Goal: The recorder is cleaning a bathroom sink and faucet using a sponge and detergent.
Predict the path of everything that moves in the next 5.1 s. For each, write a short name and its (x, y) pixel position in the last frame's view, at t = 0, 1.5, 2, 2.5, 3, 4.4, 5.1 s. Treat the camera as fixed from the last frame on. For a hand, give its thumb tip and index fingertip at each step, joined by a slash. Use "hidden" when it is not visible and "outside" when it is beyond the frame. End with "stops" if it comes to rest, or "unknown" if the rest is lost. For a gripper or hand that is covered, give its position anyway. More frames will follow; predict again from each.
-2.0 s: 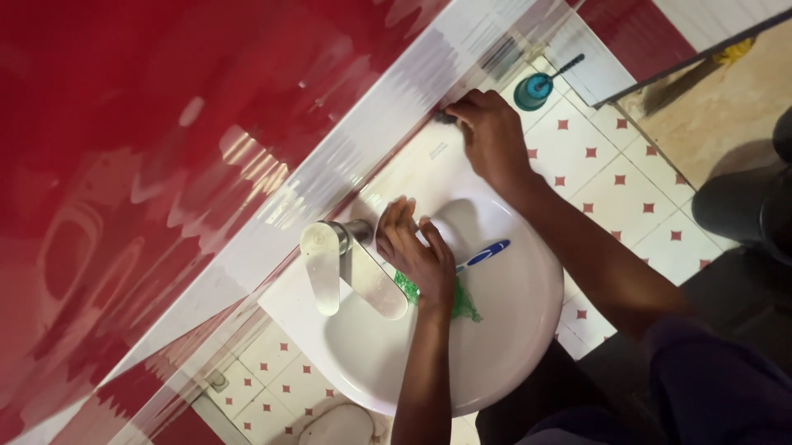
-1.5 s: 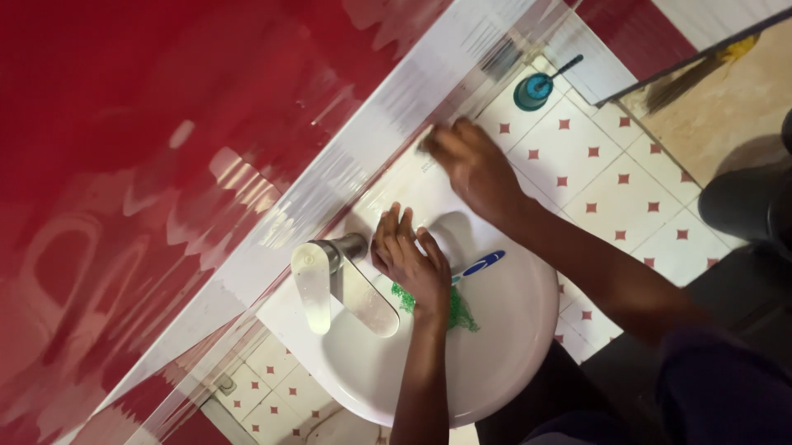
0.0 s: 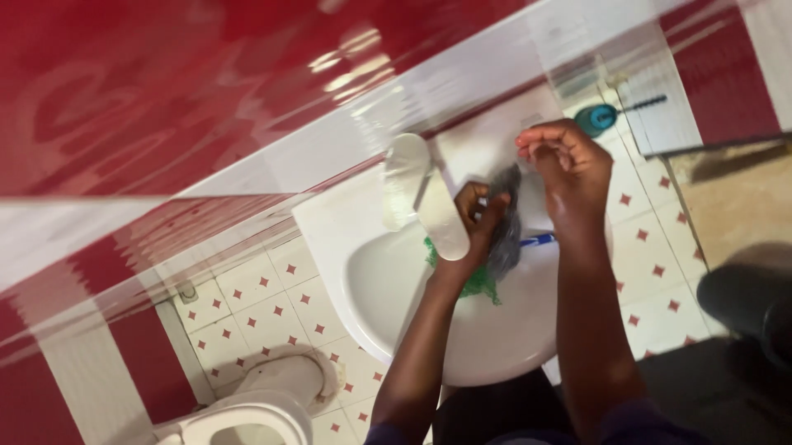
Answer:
gray steel wool scrubber: (505, 222) (397, 168) (321, 194) (359, 183) hidden (470, 134) (498, 199)
left hand: (500, 193)/(492, 198) (399, 193)/(400, 172) (333, 219)/(321, 195) (366, 214)/(359, 182) (424, 224)/(425, 201) (471, 202)/(434, 173) (414, 214)/(383, 190)
right hand: (534, 147)/(526, 138) (491, 172)/(482, 168) (489, 191)/(473, 176) (491, 189)/(479, 178) (486, 174)/(479, 172) (476, 159)/(474, 114) (423, 186)/(417, 178)

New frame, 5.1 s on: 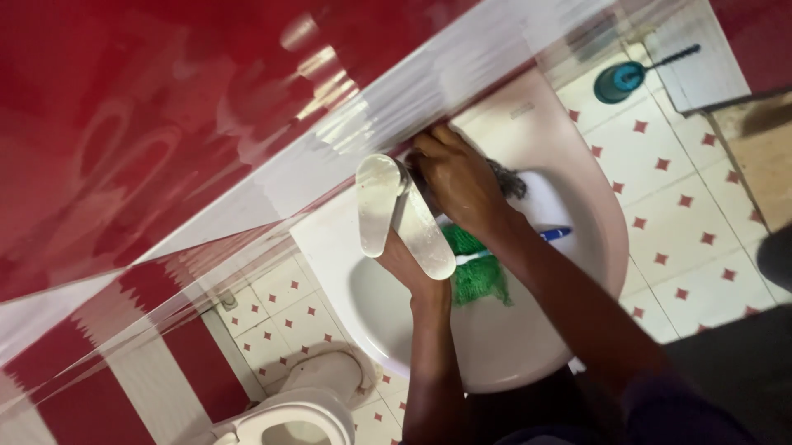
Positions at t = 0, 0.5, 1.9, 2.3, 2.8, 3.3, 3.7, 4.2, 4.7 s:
gray steel wool scrubber: (505, 182) (489, 202) (417, 167) (503, 125) (581, 178) (428, 240) (460, 223) (451, 300) (526, 280)
green mesh scouring cloth: (476, 269) (476, 269) (476, 269) (476, 269) (476, 269) (476, 269) (484, 238) (459, 249) (461, 255)
blue and white toothbrush: (540, 237) (540, 237) (540, 237) (540, 237) (540, 237) (540, 237) (528, 212) (482, 229) (469, 216)
left hand: (418, 207)/(385, 185) (370, 203)/(384, 211) (374, 198)/(358, 186) (406, 193)/(375, 179) (395, 250)/(373, 224) (398, 278)/(390, 241) (396, 276)/(386, 241) (424, 265)/(408, 242) (451, 241)/(454, 224)
right hand: (426, 176)/(420, 169) (415, 193)/(412, 182) (437, 202)/(418, 170) (513, 181)/(494, 143) (599, 219)/(574, 194) (434, 275)/(428, 246) (465, 275)/(460, 242) (450, 306)/(438, 280) (544, 297)/(516, 276)

